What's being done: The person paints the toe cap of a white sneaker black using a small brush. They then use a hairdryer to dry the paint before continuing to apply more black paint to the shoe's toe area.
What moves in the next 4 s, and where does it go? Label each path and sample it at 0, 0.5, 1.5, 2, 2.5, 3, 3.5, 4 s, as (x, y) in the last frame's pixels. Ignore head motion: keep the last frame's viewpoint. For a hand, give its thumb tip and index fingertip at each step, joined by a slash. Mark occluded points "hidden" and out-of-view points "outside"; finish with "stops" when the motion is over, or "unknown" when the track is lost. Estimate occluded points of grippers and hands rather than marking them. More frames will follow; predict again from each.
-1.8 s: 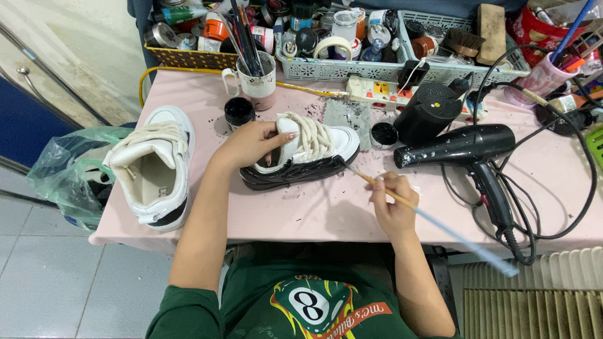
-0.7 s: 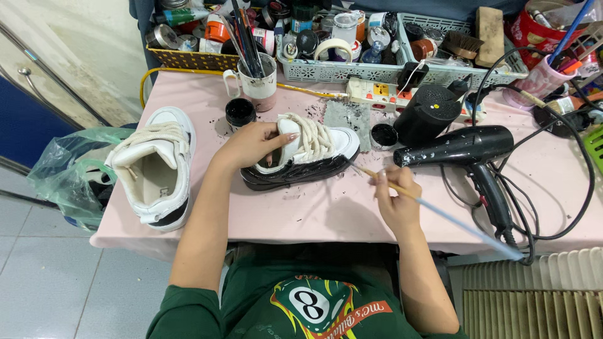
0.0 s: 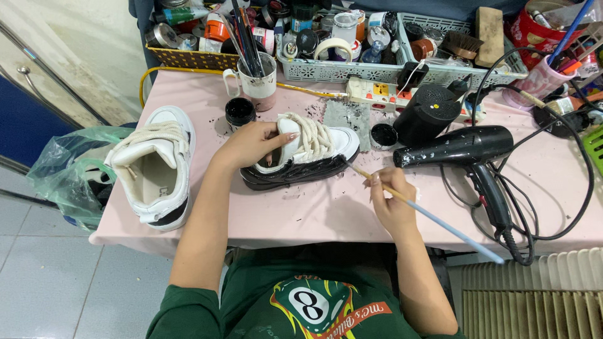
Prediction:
paintbrush with blue and wooden handle: (417, 207) (417, 208) (417, 208) (416, 208) (426, 204) (431, 211) (423, 207) (409, 217)
right hand: (375, 177)/(380, 183) (375, 181)/(380, 185) (375, 180)/(381, 185) (375, 181)/(380, 186) (387, 174)/(390, 181) (391, 177)/(395, 183) (395, 182)/(396, 180) (380, 192)/(381, 190)

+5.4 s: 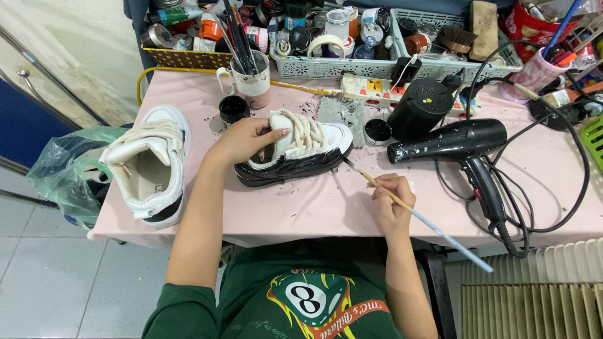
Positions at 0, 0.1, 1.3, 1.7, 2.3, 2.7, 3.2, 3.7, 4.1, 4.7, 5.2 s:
paintbrush with blue and wooden handle: (413, 211) (414, 211) (410, 212) (409, 211) (409, 212) (405, 207) (415, 198) (419, 196) (410, 200) (417, 200) (418, 196)
right hand: (380, 185)/(380, 186) (385, 184)/(386, 185) (380, 186)/(382, 188) (378, 184)/(379, 188) (382, 185)/(382, 188) (375, 181)/(375, 183) (377, 173)/(380, 176) (381, 176)/(382, 179) (378, 178)/(377, 178) (382, 174)/(384, 177) (382, 176)/(384, 177)

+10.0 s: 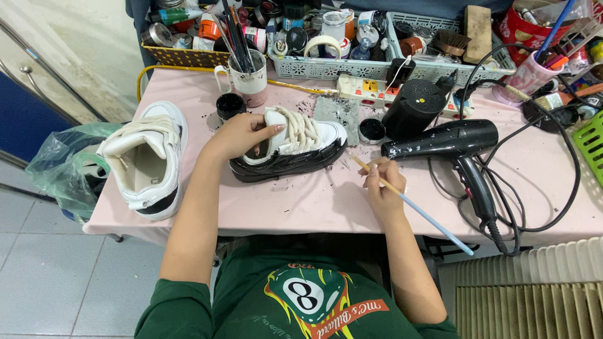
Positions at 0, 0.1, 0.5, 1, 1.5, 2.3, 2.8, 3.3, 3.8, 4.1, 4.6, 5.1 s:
paintbrush with blue and wooden handle: (403, 197) (401, 198) (406, 197) (410, 194) (403, 198) (407, 194) (415, 196) (406, 198) (411, 195) (412, 194) (411, 192) (439, 174)
right hand: (372, 166)/(375, 173) (366, 171)/(372, 179) (378, 166)/(379, 174) (382, 165)/(383, 171) (375, 167)/(376, 175) (383, 165)/(383, 171) (390, 166)/(389, 174) (377, 169)/(377, 175) (378, 168)/(377, 175) (381, 165)/(380, 172) (380, 163)/(378, 169) (407, 147)/(411, 146)

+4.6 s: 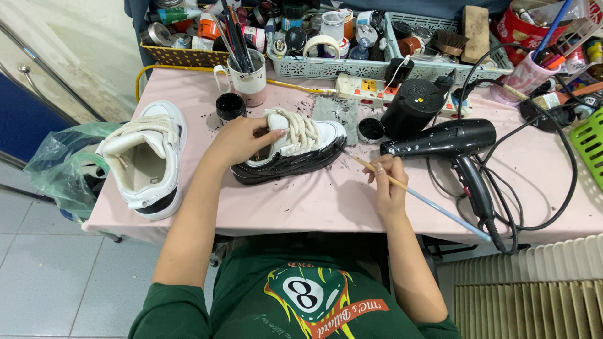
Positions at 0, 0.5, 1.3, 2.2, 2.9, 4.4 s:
paintbrush with blue and wooden handle: (410, 191) (437, 173) (397, 136) (394, 231) (410, 208) (368, 166)
left hand: (283, 134)/(272, 137) (279, 131)/(272, 140) (273, 125)/(259, 132) (277, 137)/(267, 130) (277, 137)/(269, 130) (246, 120)/(256, 120)
right hand: (379, 163)/(377, 169) (406, 146)/(409, 146) (385, 129)/(392, 135) (362, 195)/(364, 198) (372, 181)/(369, 190) (386, 148)/(378, 135)

